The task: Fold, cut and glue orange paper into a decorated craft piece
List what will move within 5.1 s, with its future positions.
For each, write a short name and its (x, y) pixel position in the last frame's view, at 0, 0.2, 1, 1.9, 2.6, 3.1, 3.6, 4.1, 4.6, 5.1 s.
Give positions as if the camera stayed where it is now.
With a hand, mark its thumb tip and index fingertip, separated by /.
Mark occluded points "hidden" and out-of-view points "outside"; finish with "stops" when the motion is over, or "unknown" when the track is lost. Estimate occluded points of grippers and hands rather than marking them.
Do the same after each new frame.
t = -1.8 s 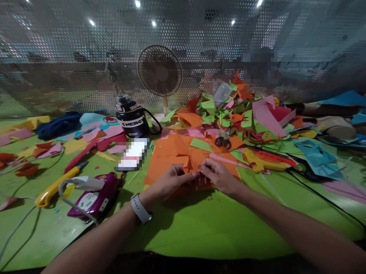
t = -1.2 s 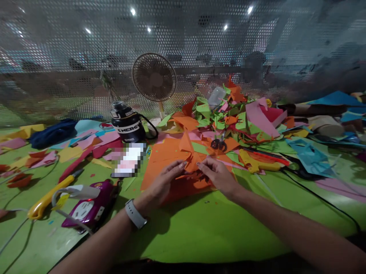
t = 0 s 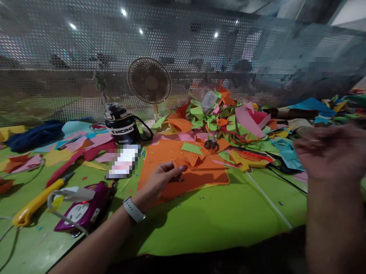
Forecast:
folded orange paper strip: (190, 162) (193, 168) (185, 157) (185, 163) (184, 161) (188, 159) (188, 160) (189, 160) (190, 162) (183, 161)
left hand: (187, 168)/(181, 174) (189, 173)/(181, 177) (185, 163)/(182, 166) (184, 164)/(181, 169) (186, 166)/(184, 169) (189, 169)/(190, 171) (190, 170)/(190, 172) (191, 170)/(191, 173) (193, 173)/(191, 175) (188, 167)/(185, 174)
right hand: (328, 124)/(328, 137) (212, 173)/(209, 151) (188, 173)/(187, 154) (196, 178)/(185, 179) (192, 175)/(192, 178) (192, 176)/(197, 179) (191, 176)/(196, 180) (191, 176)/(197, 181) (193, 178)/(196, 183) (189, 172)/(191, 175)

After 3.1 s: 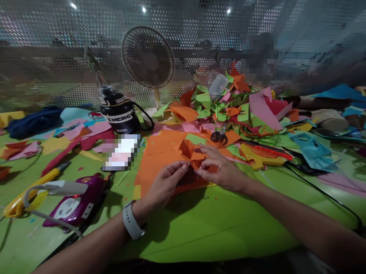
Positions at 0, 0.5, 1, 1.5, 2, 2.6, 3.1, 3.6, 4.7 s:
folded orange paper strip: (193, 155) (193, 156) (194, 156) (194, 157) (187, 157) stops
left hand: (193, 167)/(194, 169) (194, 167)/(195, 170) (195, 168)/(195, 171) (198, 171)/(195, 173) (192, 164)/(188, 172) (190, 162)/(187, 168) (191, 166)/(184, 168) (190, 165)/(184, 167) (198, 171)/(192, 178)
right hand: (196, 174)/(202, 178) (195, 173)/(201, 179) (195, 173)/(202, 179) (197, 175)/(201, 181) (194, 170)/(195, 172) (189, 173)/(192, 177) (192, 173)/(190, 178) (198, 160)/(199, 179) (193, 165)/(200, 175)

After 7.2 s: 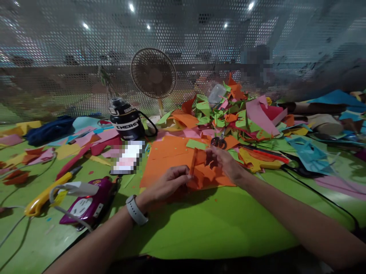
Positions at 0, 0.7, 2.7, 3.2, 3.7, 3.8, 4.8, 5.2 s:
folded orange paper strip: (197, 167) (194, 166) (192, 174) (199, 127) (187, 176) (181, 173) (173, 148) (185, 159)
left hand: (194, 175)/(189, 181) (189, 171)/(186, 175) (182, 160)/(184, 156) (187, 169)/(185, 156) (186, 161)/(191, 164) (172, 151)/(184, 155) (166, 153)/(165, 144) (163, 170)/(171, 152)
right hand: (209, 147)/(204, 156) (201, 168)/(199, 165) (219, 163)/(214, 171) (206, 145)/(202, 143) (196, 155)/(188, 162) (191, 161)/(184, 164) (189, 155)/(191, 158) (212, 144)/(208, 142)

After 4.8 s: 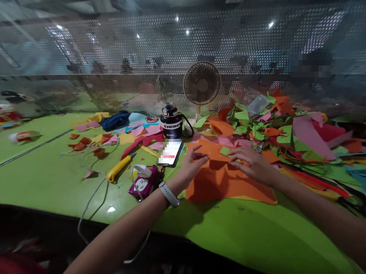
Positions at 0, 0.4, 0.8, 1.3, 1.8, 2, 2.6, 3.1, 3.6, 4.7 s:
folded orange paper strip: (213, 155) (220, 167) (218, 165) (217, 174) (217, 175) (219, 175) (214, 172) (212, 170) (215, 171) (217, 171)
yellow hot glue gun: (300, 185) (300, 185) (300, 185) (300, 185) (300, 185) (300, 185) (300, 185) (300, 185) (300, 185) (324, 175)
left hand: (206, 158)/(205, 149) (200, 172)/(207, 157) (200, 171)/(206, 170) (196, 171)/(205, 170) (198, 173)/(207, 172) (199, 174)/(208, 170) (204, 174)/(206, 174) (201, 172)/(201, 175) stops
right hand: (229, 164)/(228, 167) (254, 158)/(247, 155) (234, 188)/(226, 184) (216, 158)/(210, 151) (190, 156)/(189, 150) (201, 142)/(195, 142) (227, 168)/(217, 161) (228, 177)/(219, 174) (233, 184)/(222, 180) (311, 185)/(310, 188)

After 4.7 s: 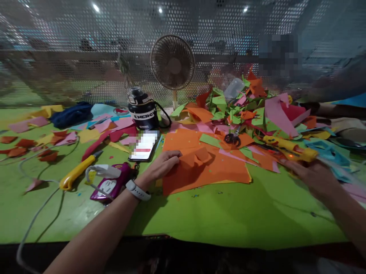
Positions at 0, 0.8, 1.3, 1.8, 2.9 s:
folded orange paper strip: (196, 158) (190, 165) stops
yellow hot glue gun: (290, 149) (214, 161) stops
right hand: (280, 159)/(279, 163) (206, 170)/(210, 174) (205, 170)/(204, 172) (205, 170)/(203, 170) (205, 172)/(201, 168)

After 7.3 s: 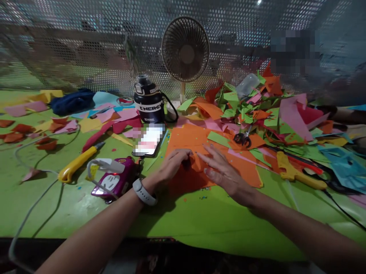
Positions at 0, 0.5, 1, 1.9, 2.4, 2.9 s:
left hand: (188, 156)/(191, 163) (188, 156)/(190, 166) (189, 157)/(190, 165) (195, 167)/(193, 170) stops
right hand: (204, 173)/(195, 154) (196, 185)/(192, 157) (195, 185)/(192, 157) (203, 169)/(196, 152) stops

